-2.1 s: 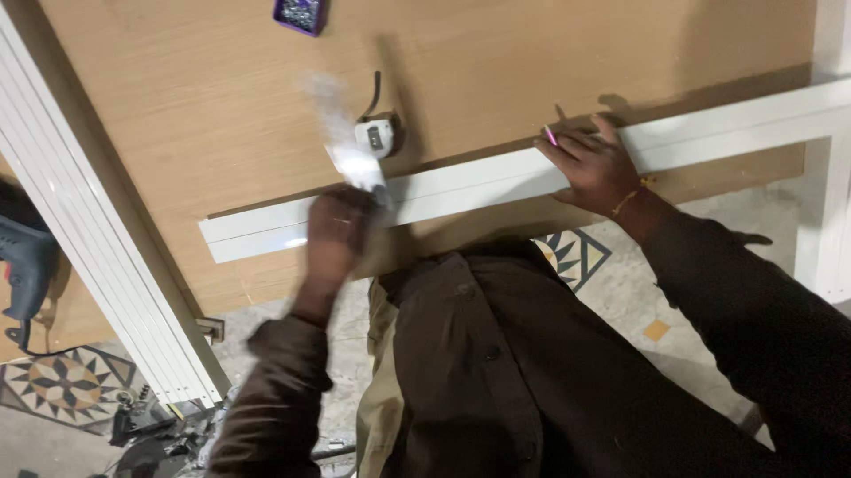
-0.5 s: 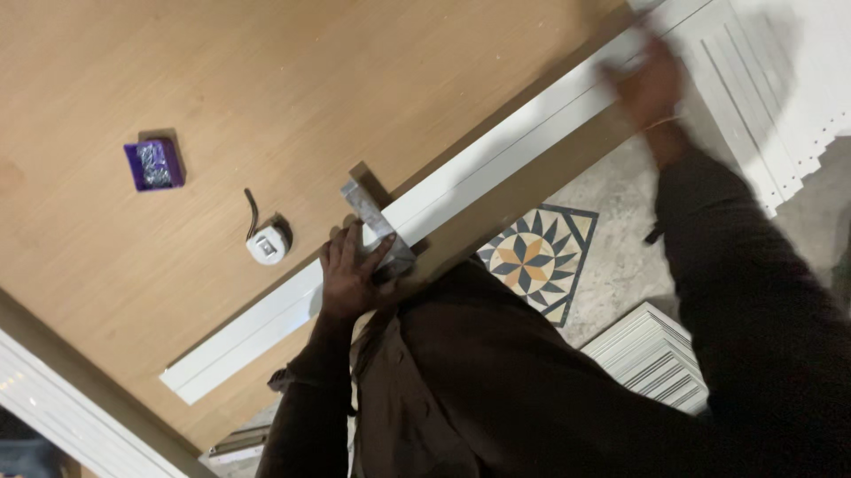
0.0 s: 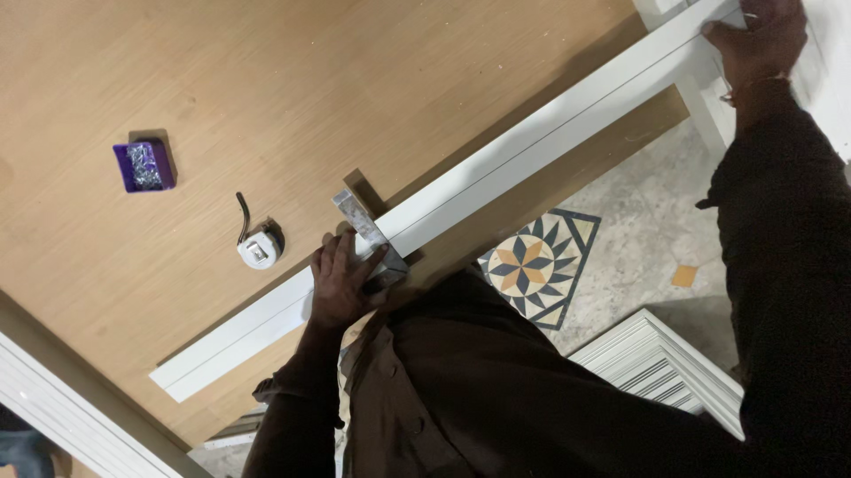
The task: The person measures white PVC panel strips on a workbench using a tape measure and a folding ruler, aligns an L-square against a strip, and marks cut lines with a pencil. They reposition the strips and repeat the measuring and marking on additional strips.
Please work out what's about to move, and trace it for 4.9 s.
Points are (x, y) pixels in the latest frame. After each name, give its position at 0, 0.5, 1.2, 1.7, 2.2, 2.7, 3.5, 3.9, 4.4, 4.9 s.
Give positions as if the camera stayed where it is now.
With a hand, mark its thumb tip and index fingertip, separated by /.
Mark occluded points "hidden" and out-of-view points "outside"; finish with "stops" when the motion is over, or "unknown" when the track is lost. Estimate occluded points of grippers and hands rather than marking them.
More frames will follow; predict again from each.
metal L-square: (368, 232) (371, 235) (379, 226) (379, 223) (380, 221) (379, 223) (378, 220) (378, 221) (376, 220) (396, 205)
pink pencil: hidden hidden (468, 149) (466, 150) (449, 166) (388, 216) (410, 254) (400, 228) (459, 148) (457, 151)
white PVC strip: (425, 202) (376, 234) stops
white PVC strip: (437, 220) (384, 256) stops
left hand: (391, 291)/(384, 249) (394, 292)/(381, 252) (410, 283)/(391, 240) (409, 282)/(393, 240) (403, 281)/(393, 239) (405, 277)/(390, 239) (402, 280)/(392, 236) (404, 282)/(391, 238) (402, 281)/(391, 237) (425, 268)/(411, 218)
right hand: (699, 11)/outside (540, 155)/(554, 90) (487, 202)/(465, 164) (483, 204)/(461, 166) (461, 191)/(444, 176) (393, 220)/(385, 210) (416, 258)/(409, 250) (410, 240)/(396, 227) (492, 197)/(461, 157) (489, 195)/(457, 158)

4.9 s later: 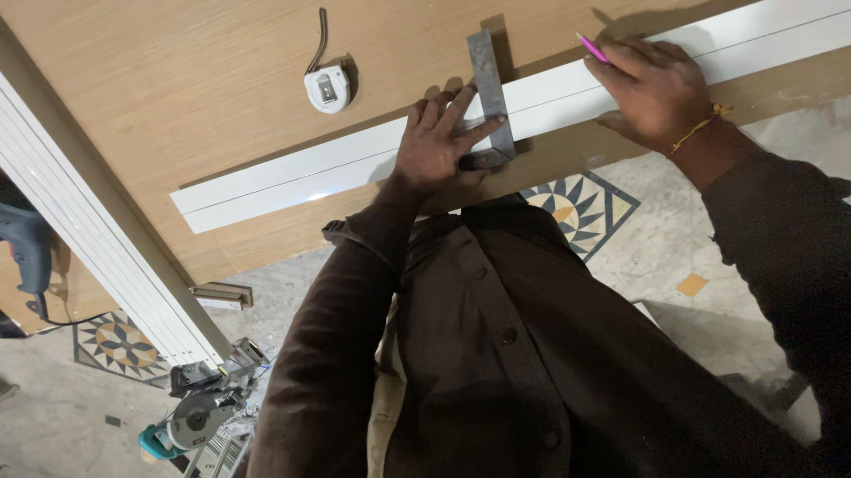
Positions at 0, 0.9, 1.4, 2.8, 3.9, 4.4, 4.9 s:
metal L-square: (491, 97) (490, 96) (492, 94) (492, 93) (515, 87) stops
pink pencil: (593, 49) (597, 48) (572, 73) (515, 82) (613, 21) (618, 21) (621, 21)
left hand: (494, 179)/(502, 118) (490, 175)/(499, 119) (493, 172)/(501, 118) (489, 173)/(503, 118) (512, 166)/(527, 109) stops
right hand: (601, 118)/(593, 57) (605, 118)/(593, 57) (593, 97)/(576, 79) (525, 104)/(517, 83) (619, 107)/(614, 38) stops

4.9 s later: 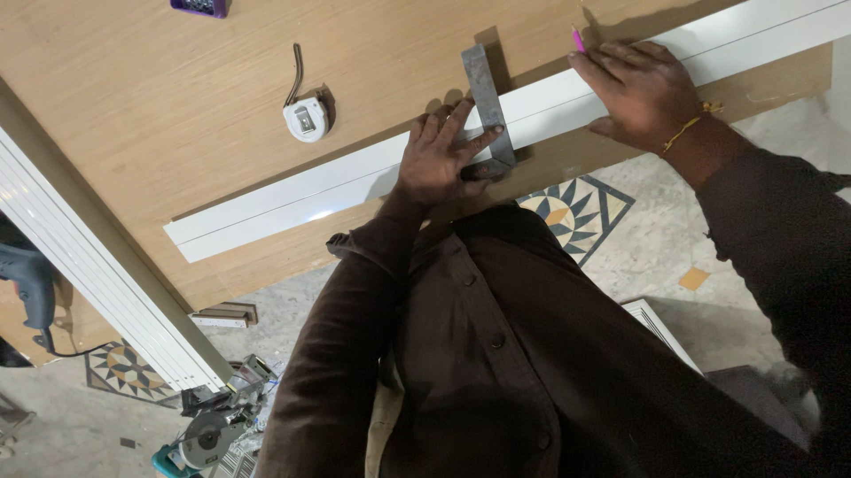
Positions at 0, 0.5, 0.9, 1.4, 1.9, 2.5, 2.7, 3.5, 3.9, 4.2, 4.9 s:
metal L-square: (487, 109) (488, 107) (487, 106) (487, 106) (487, 106) (394, 108) (417, 97) (445, 74) stops
pink pencil: (578, 41) (514, 96) (522, 121) (525, 112) (577, 204) (556, 55) (569, 38) (565, 48) (565, 48) (566, 47) (494, 102)
white PVC strip: (516, 104) (516, 104) (516, 104) (516, 104) (516, 104) (472, 118) (467, 108) (493, 101) (493, 100) (495, 100) (480, 106)
left hand: (489, 184)/(498, 130) (486, 183)/(498, 127) (491, 181)/(499, 126) (491, 181)/(501, 126) (485, 182)/(492, 132) (408, 184)/(404, 151) (421, 166)/(425, 141) (452, 143)/(457, 106) stops
right hand: (589, 123)/(577, 58) (524, 111)/(516, 93) (540, 137)/(525, 122) (538, 128)/(523, 115) (566, 212)/(569, 205) (536, 88)/(529, 48) (544, 75)/(533, 28) (544, 75)/(542, 41) (545, 76)/(541, 42) (544, 76)/(543, 40) (492, 109)/(483, 93)

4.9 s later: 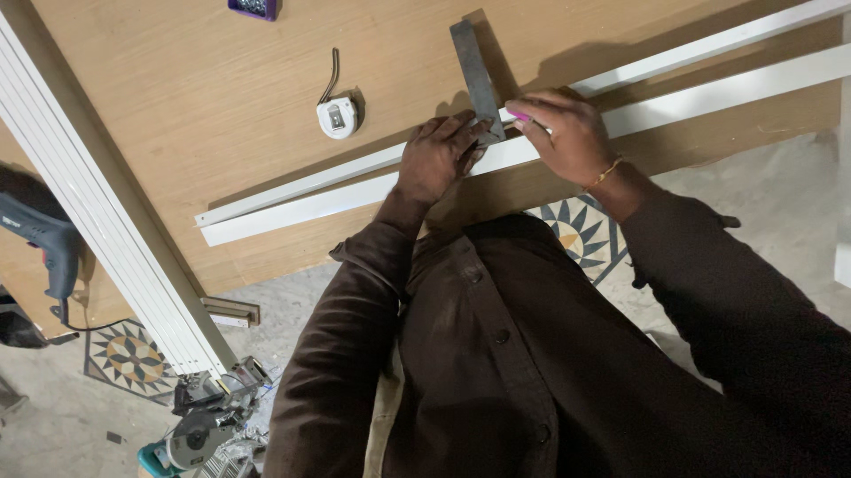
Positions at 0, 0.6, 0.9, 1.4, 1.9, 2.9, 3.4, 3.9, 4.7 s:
metal L-square: (479, 84) (481, 83) (480, 83) (438, 89) (336, 155) (461, 117) stops
pink pencil: (519, 116) (518, 124) (515, 127) (568, 64) (536, 95) hidden hidden hidden hidden
white PVC strip: (507, 116) (509, 114) (509, 114) (505, 118) (483, 139) (545, 123) (566, 120) (576, 115) (573, 115)
white PVC strip: (513, 153) (513, 153) (513, 153) (513, 153) (491, 153) (541, 138) (558, 138) (570, 133) (570, 132)
left hand: (481, 152)/(487, 122) (482, 152)/(489, 120) (481, 152)/(489, 122) (459, 148)/(437, 121) (381, 215)/(368, 199) (462, 186)/(472, 150) stops
right hand: (517, 122)/(509, 106) (518, 128)/(513, 119) (514, 131)/(508, 121) (556, 152)/(556, 75) (562, 151)/(531, 102) (653, 56)/(663, 17) unknown

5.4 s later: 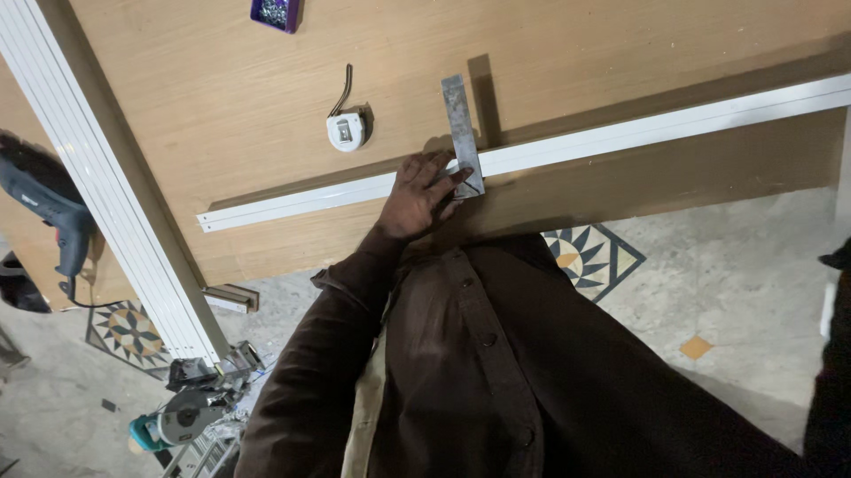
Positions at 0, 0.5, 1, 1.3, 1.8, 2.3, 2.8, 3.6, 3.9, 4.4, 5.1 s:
metal L-square: (463, 137) (453, 146) (437, 152) (436, 153) (437, 149) (442, 143) (497, 132) (499, 129) (497, 127) (490, 106) (497, 107)
pink pencil: hidden (583, 165) (489, 167) (487, 161) (502, 178) (611, 104) (602, 110) (604, 110) (607, 119) (521, 130) (511, 147)
left hand: (456, 205)/(468, 169) (462, 203)/(472, 169) (471, 198)/(479, 166) (466, 187)/(485, 166) (465, 189)/(483, 167) (465, 202)/(478, 166) (512, 193)/(529, 160) (515, 187)/(536, 158) (514, 184)/(537, 157) (510, 181)/(542, 160) (519, 184)/(542, 162)

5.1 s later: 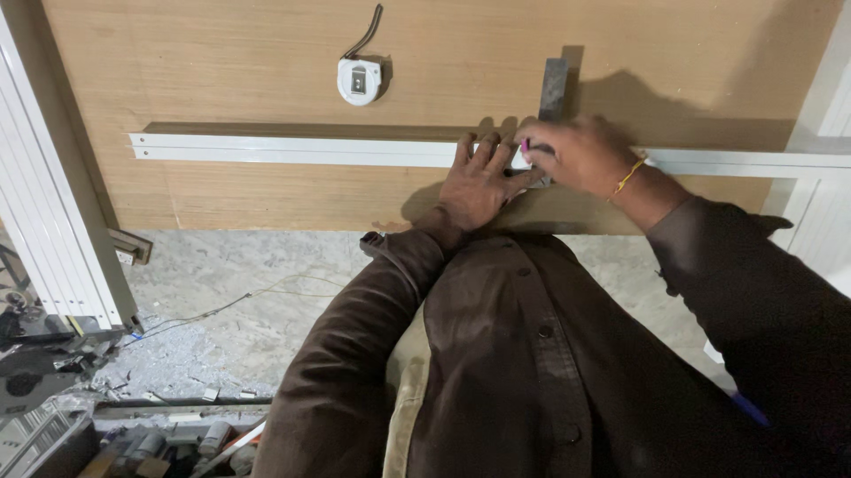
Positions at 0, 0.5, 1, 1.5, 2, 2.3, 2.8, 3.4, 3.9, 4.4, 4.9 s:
metal L-square: (552, 104) (548, 130) (500, 7) (511, 4) stops
pink pencil: (525, 146) (563, 101) (621, 103) (588, 138) (547, 182) (631, 189) (704, 123) (684, 95) (662, 100) (658, 108) (652, 110)
white PVC strip: (516, 149) (516, 149) (516, 149) (507, 150) (471, 181) (493, 101) (552, 95) (582, 117) (575, 118) stops
white PVC strip: (516, 162) (516, 162) (516, 162) (507, 162) (465, 201) (473, 153) (518, 154) (550, 178) (542, 177) stops
left hand: (515, 184)/(541, 168) (516, 184)/(525, 162) (481, 59)/(476, 28) (415, 170)/(420, 175) (386, 130)/(382, 106) (426, 96)/(441, 40) (498, 56)/(492, 30) (541, 67)/(535, 54) (538, 74)/(534, 64) stops
right hand: (526, 155)/(522, 135) (564, 106)/(568, 92) (632, 121)/(627, 117) (567, 174)/(553, 130) (566, 256)/(553, 181) (607, 220)/(593, 171) (714, 137)/(687, 117) (662, 113)/(660, 85) (639, 113)/(643, 93) (633, 118)/(639, 97) (629, 117)/(638, 97)

